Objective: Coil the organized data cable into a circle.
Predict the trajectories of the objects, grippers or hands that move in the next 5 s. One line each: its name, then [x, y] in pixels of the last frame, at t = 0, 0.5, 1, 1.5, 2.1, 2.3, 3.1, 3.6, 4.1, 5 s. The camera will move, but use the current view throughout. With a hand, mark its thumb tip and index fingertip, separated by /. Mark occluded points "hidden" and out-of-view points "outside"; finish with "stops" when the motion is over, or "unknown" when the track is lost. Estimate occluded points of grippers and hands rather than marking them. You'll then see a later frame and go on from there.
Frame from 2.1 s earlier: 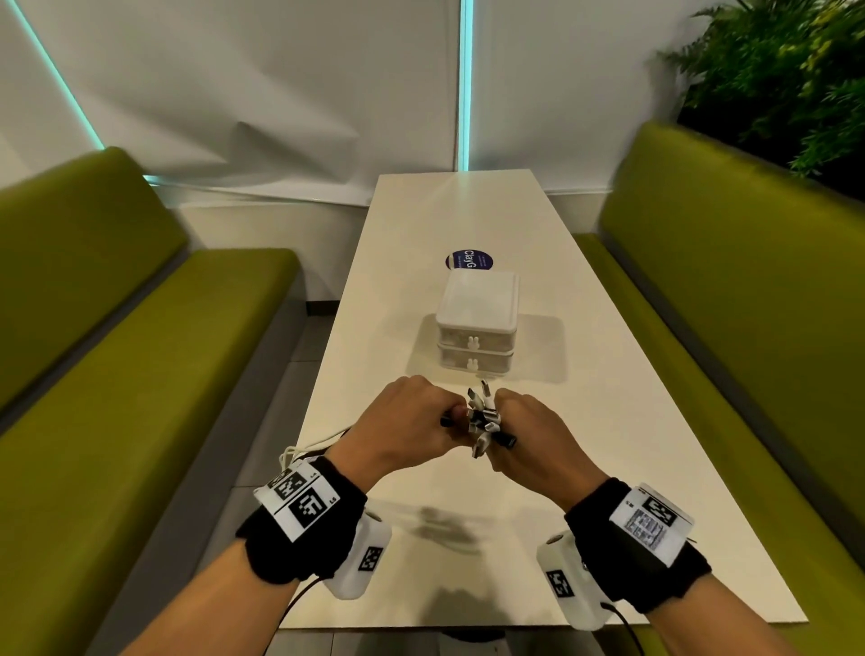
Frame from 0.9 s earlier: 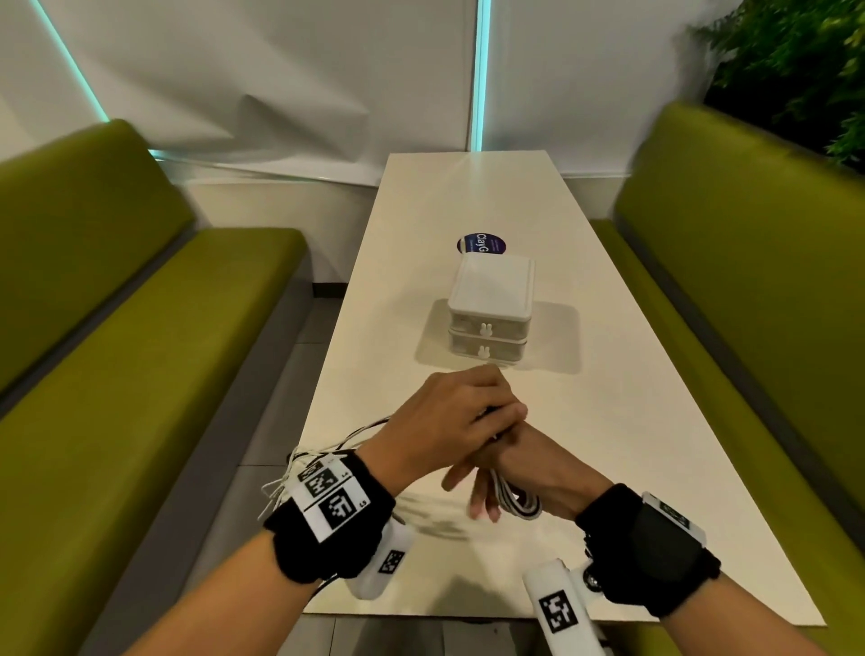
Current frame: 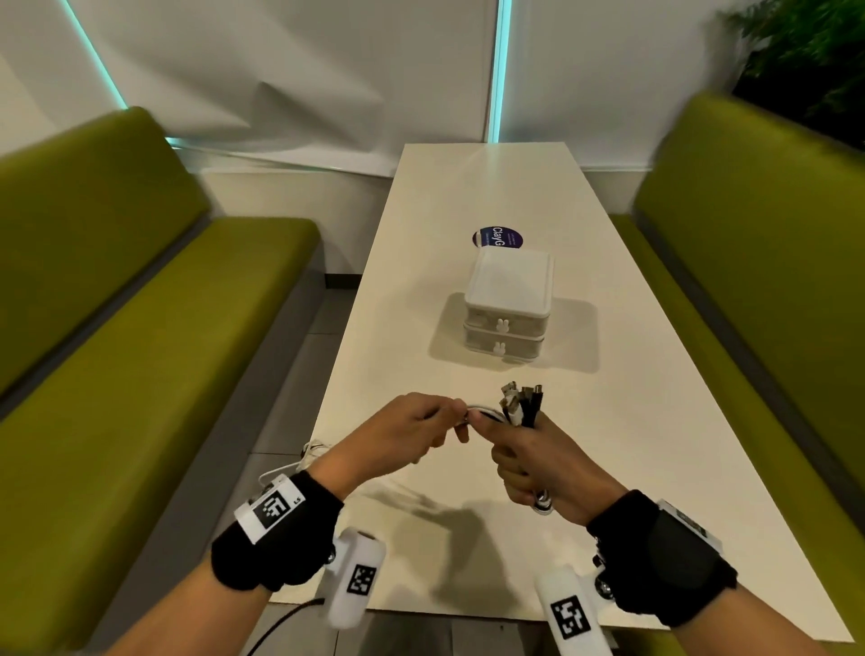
bundle of black and white data cables: [524, 422] [515, 445] [496, 440] [508, 414] [530, 407] [532, 410] [495, 454] [510, 432] [517, 445] [482, 447]
left hand: [471, 403]/[462, 441] [475, 378]/[493, 416] [486, 353]/[507, 428] [501, 434]/[457, 460] [465, 463]/[415, 474] [464, 475]/[410, 485] [485, 464]/[448, 467] [477, 451]/[447, 437] [453, 424]/[440, 444] [460, 405]/[464, 457]
right hand: [470, 412]/[470, 439] [479, 384]/[455, 409] [482, 384]/[457, 382] [520, 353]/[509, 393] [508, 342]/[533, 398] [494, 355]/[528, 404] [439, 397]/[440, 454] [447, 407]/[486, 435] [461, 418]/[463, 436] [461, 399]/[448, 405]

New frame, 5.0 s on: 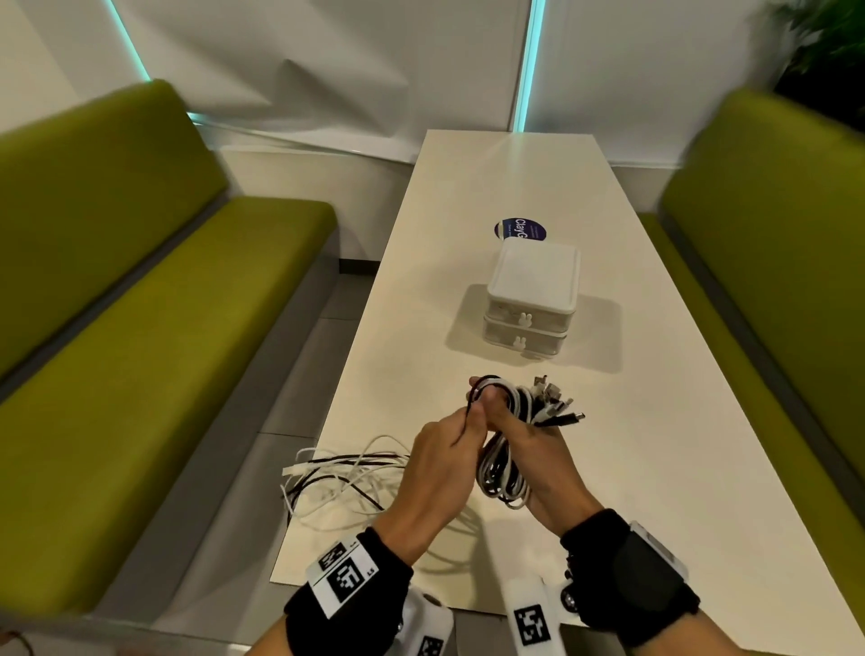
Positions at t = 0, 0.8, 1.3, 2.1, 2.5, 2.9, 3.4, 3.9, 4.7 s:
bundle of black and white data cables: [506, 444] [519, 430] [543, 405] [560, 399] [566, 403] [549, 417] [532, 431] [510, 439] [528, 449]
left hand: [485, 399]/[485, 452] [501, 431]/[497, 434] [438, 437]/[417, 439] [419, 436]/[422, 392] [509, 461]/[491, 461] [472, 437]/[458, 453] [471, 434]/[467, 439] [483, 429]/[463, 431] [498, 457]/[490, 379]
right hand: [486, 393]/[470, 398] [514, 365]/[504, 403] [533, 340]/[535, 377] [549, 342]/[559, 379] [558, 339]/[565, 382] [512, 367]/[548, 398] [479, 398]/[486, 409] [465, 400]/[486, 441] [477, 408]/[499, 438]

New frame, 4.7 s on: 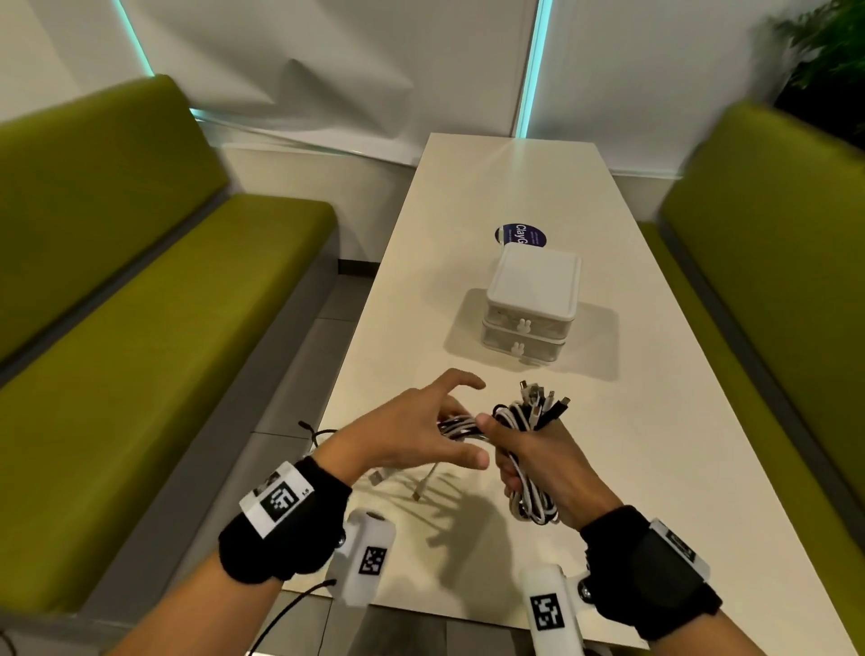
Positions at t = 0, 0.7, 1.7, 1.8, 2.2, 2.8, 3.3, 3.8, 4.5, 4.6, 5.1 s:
bundle of black and white data cables: [524, 457] [517, 469] [489, 449] [487, 448] [496, 435] [504, 461] [517, 430] [511, 434] [520, 421] [517, 419] [536, 415]
left hand: [494, 465]/[488, 385] [527, 518]/[509, 417] [519, 503]/[522, 467] [507, 499]/[510, 483] [508, 482]/[511, 471] [482, 457]/[482, 435] [463, 399]/[463, 435] [492, 403]/[480, 456] [503, 451]/[502, 423] [502, 470]/[494, 444] [451, 445]/[418, 446]
right hand: [474, 414]/[496, 445] [484, 479]/[475, 462] [449, 413]/[451, 424] [448, 422]/[450, 428] [453, 423]/[447, 417] [462, 433]/[473, 457] [480, 394]/[503, 416] [488, 400]/[465, 380] [482, 390]/[493, 399] [484, 383]/[500, 393] [503, 383]/[516, 390]

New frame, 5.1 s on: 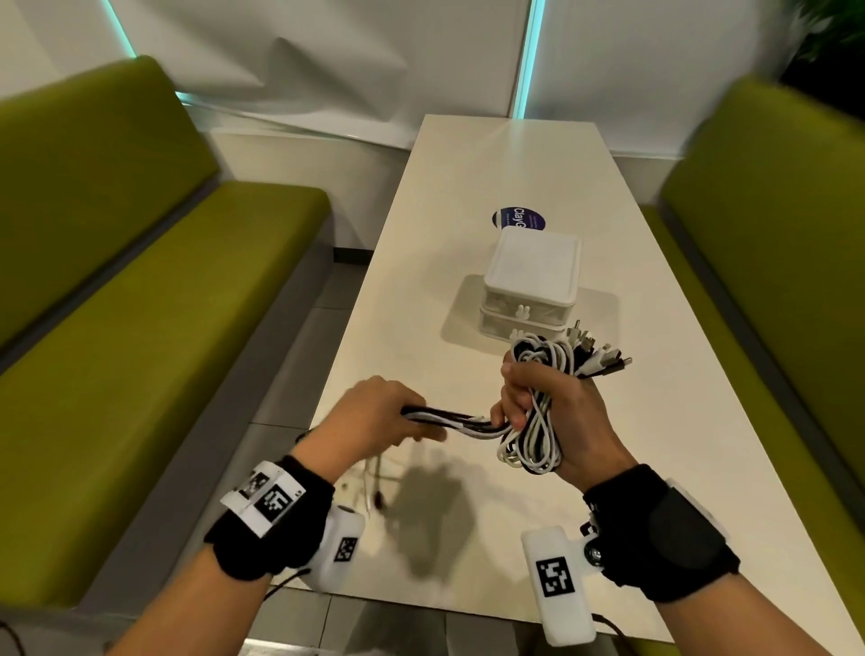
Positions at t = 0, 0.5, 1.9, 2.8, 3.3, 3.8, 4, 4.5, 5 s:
bundle of black and white data cables: [537, 404] [513, 403] [509, 405] [510, 428] [496, 432] [501, 434] [500, 437] [518, 412] [515, 429]
left hand: [449, 436]/[414, 438] [401, 441]/[379, 403] [521, 469]/[512, 431] [446, 473]/[412, 466] [461, 429]/[444, 440] [468, 418]/[465, 431] [466, 415]/[468, 430] [462, 361]/[447, 402] [473, 387]/[480, 405]
right hand: [501, 372]/[515, 379] [483, 383]/[486, 381] [475, 376]/[481, 378] [478, 412]/[492, 422] [468, 437]/[462, 405] [463, 438]/[446, 417] [464, 436]/[459, 424] [490, 402]/[509, 405] [489, 413]/[494, 418]

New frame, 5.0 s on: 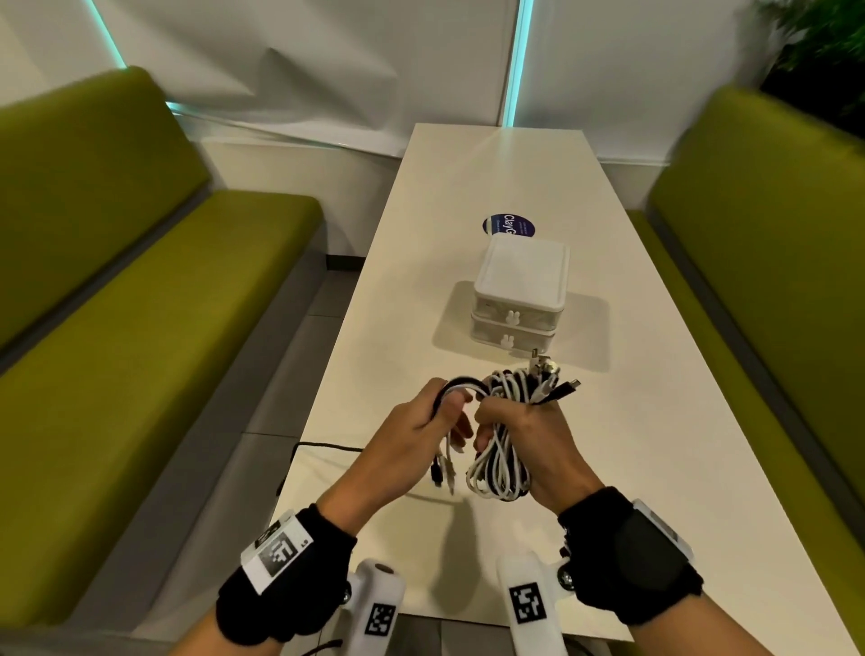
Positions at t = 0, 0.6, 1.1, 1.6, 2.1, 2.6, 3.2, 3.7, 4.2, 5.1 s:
bundle of black and white data cables: [504, 434] [469, 449] [473, 444] [468, 453] [486, 439] [485, 450] [483, 441] [478, 441] [480, 438] [481, 446]
left hand: [462, 393]/[470, 411] [421, 380]/[481, 393] [454, 379]/[479, 362] [461, 391]/[428, 362] [516, 464]/[507, 437] [490, 474]/[501, 450] [495, 496]/[489, 474] [499, 493]/[505, 458] [492, 479]/[483, 472] [485, 519]/[484, 491]
right hand: [479, 419]/[484, 424] [430, 404]/[425, 406] [441, 401]/[433, 386] [439, 428]/[438, 420] [465, 426]/[480, 437] [446, 434]/[446, 418] [458, 417]/[447, 380] [440, 433]/[434, 406] [457, 431]/[453, 431] [444, 423]/[463, 433]

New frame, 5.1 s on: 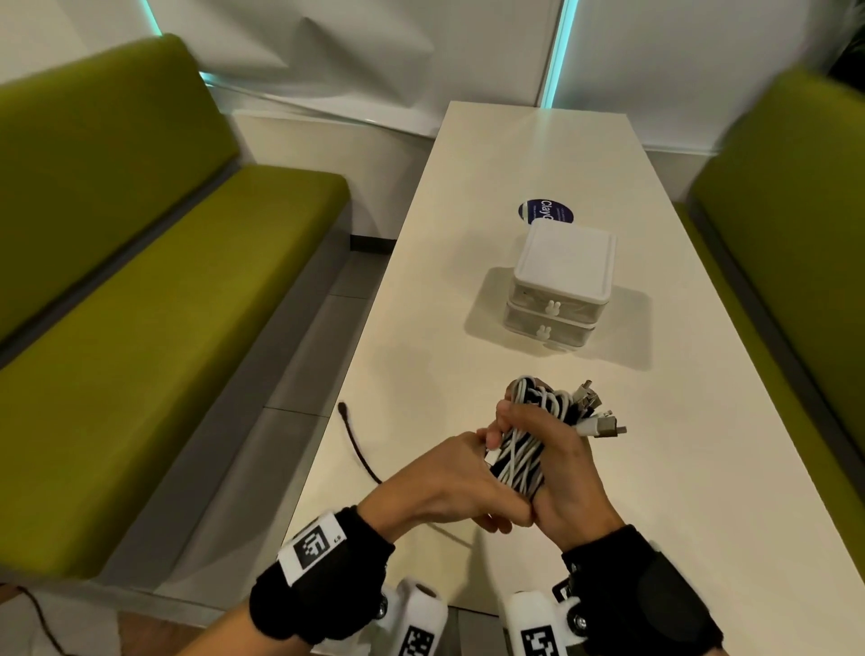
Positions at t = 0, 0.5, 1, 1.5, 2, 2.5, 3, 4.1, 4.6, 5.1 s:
bundle of black and white data cables: [524, 440] [518, 437] [503, 435] [501, 459] [502, 467] [511, 464] [500, 464] [521, 444] [547, 445] [548, 431]
left hand: [524, 515]/[523, 486] [531, 506]/[521, 499] [433, 531]/[439, 438] [413, 435]/[428, 440] [472, 439]/[448, 402] [409, 425]/[433, 415] [469, 432]/[502, 403] [553, 508]/[553, 464] [559, 495]/[561, 475] [587, 486]/[589, 452]
right hand: [489, 413]/[509, 425] [493, 425]/[503, 430] [477, 415]/[484, 420] [470, 446]/[486, 448] [467, 447]/[478, 451] [478, 446]/[487, 445] [468, 438]/[469, 429] [494, 418]/[503, 414] [518, 421]/[510, 346] [514, 404]/[522, 389]

